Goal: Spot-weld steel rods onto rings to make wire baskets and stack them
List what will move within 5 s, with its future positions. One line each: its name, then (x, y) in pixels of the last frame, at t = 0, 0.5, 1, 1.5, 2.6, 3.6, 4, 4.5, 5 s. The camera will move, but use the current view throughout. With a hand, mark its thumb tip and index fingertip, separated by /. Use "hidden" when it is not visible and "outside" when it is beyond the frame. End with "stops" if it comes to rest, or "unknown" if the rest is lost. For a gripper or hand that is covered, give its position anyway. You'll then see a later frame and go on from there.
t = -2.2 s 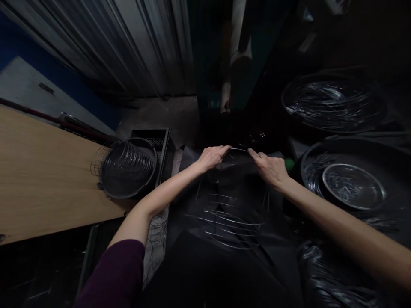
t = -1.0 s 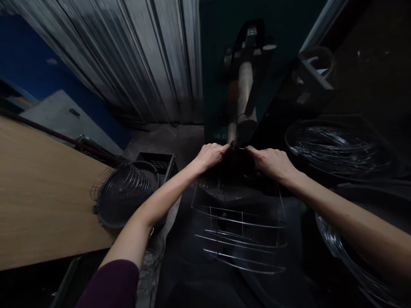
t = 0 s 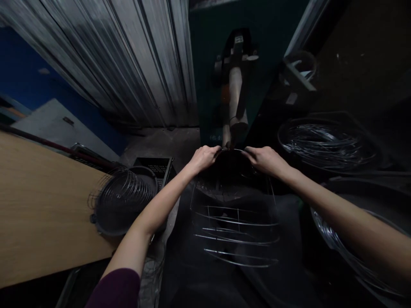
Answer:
round wire basket with arched handle: (235, 221) (240, 214) (220, 188) (229, 177) (209, 169) (212, 169) (210, 164) (210, 177) (226, 192)
left hand: (220, 154)/(220, 153) (191, 193)/(194, 198) (187, 184)/(193, 192) (198, 166)/(202, 169) (190, 165)/(196, 168) (191, 158)/(198, 161) (190, 154)/(196, 157) (205, 182)/(207, 184) (195, 176)/(201, 180)
right hand: (245, 154)/(246, 156) (282, 166)/(275, 169) (370, 230)/(369, 227) (373, 227)/(352, 220) (235, 158)/(238, 161) (235, 154)/(238, 157) (242, 160)/(244, 165) (222, 173)/(226, 172) (241, 217)/(237, 212)

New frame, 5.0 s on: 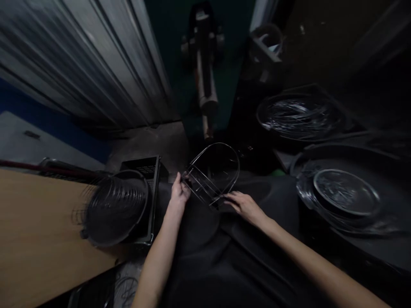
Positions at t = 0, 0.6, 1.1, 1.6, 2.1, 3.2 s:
round wire basket with arched handle: (211, 178) (205, 165) (196, 159) (192, 159) stops
short steel rod: hidden hidden hidden (245, 157) (215, 139) (214, 139)
left hand: (179, 169)/(185, 172) (184, 160)/(187, 158) (175, 157)/(180, 154) (174, 159)/(178, 156) (170, 160)/(174, 155) (168, 151)/(175, 150)
right hand: (227, 199)/(224, 194) (322, 184)/(341, 192) (327, 186)/(338, 192) (244, 158)/(247, 158) (213, 141)/(220, 143) (214, 140)/(217, 142)

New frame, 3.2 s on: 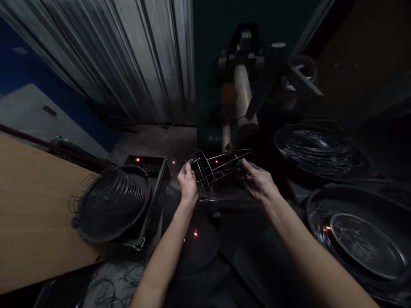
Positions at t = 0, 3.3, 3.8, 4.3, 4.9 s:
round wire basket: hidden (240, 222) (243, 213) (239, 190) (238, 168)
arched steel handle rod: hidden (346, 230) (264, 181) (244, 155) (238, 143)
left hand: (188, 159)/(193, 158) (350, 266)/(351, 253) (251, 230)/(241, 193) (232, 186)/(226, 161) (228, 168)/(220, 142)
right hand: (239, 158)/(241, 162) (383, 170)/(404, 198) (256, 180)/(256, 184) (238, 147)/(243, 148) (232, 132)/(241, 135)

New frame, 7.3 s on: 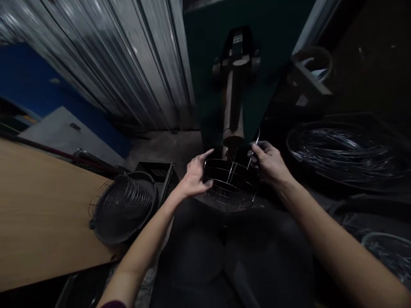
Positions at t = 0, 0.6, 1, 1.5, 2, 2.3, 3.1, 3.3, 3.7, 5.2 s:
round wire basket: (231, 181) (229, 180) (230, 181) (233, 196) (233, 265) (234, 254) (234, 258) (234, 260) (231, 253) (241, 181)
arched steel handle rod: (254, 149) (226, 143) (228, 143) (248, 165) (243, 184) (241, 198) (239, 212) (248, 215) (251, 206) hidden
left hand: (215, 183)/(213, 154) (212, 172)/(200, 152) (213, 172)/(201, 150) (219, 202)/(222, 179) (204, 222)/(209, 194) (258, 230)/(258, 213) (240, 223)/(235, 219) (243, 222)/(242, 216) (244, 202)/(245, 203) (224, 181)/(218, 160)
right hand: (248, 143)/(254, 148) (228, 141)/(235, 144) (228, 143)/(238, 145) (248, 148)/(251, 153) (275, 209)/(270, 203) (238, 181)/(232, 176) (243, 196)/(224, 178) (247, 196)/(232, 175) (222, 256)/(223, 248) (231, 151)/(243, 151)

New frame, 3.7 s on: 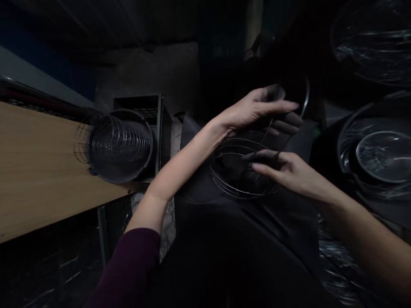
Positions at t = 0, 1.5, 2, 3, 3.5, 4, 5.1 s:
round wire basket: (244, 167) (271, 72) (264, 77) (259, 77) (255, 77) (254, 76) (263, 145)
left hand: (295, 97)/(292, 101) (252, 82)/(252, 32) (247, 84)/(248, 37) (240, 87)/(235, 35) (237, 80)/(225, 26) (238, 76)/(224, 16) (256, 118)/(254, 128)
right hand: (253, 166)/(247, 161) outside/(302, 4) outside/(298, 14) outside/(303, 2) outside outside (241, 151)/(235, 152)

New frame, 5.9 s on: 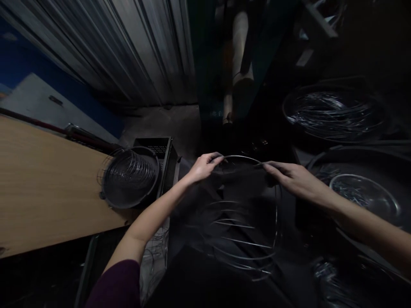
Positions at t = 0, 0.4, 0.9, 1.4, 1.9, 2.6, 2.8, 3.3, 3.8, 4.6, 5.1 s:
round wire basket: (241, 229) (243, 228) (239, 205) (238, 197) (240, 196) (235, 193) (231, 193) (237, 189) (215, 174) (216, 148) (208, 144)
left hand: (222, 157)/(225, 161) (226, 160)/(229, 154) (218, 132)/(224, 129) (216, 125)/(225, 119) (223, 123)/(222, 124) (218, 124)/(218, 125) (219, 124)/(218, 126) (185, 162)/(187, 168) (189, 165)/(189, 171) (196, 142)/(195, 144) (190, 136)/(189, 138)
right hand: (259, 166)/(255, 168) (262, 166)/(248, 153) (252, 137)/(242, 126) (252, 129)/(239, 118) (249, 127)/(239, 119) (244, 124)/(246, 128) (248, 124)/(247, 131) (291, 129)/(281, 136) (337, 176)/(332, 173) (344, 180)/(348, 187) (312, 163)/(311, 165)

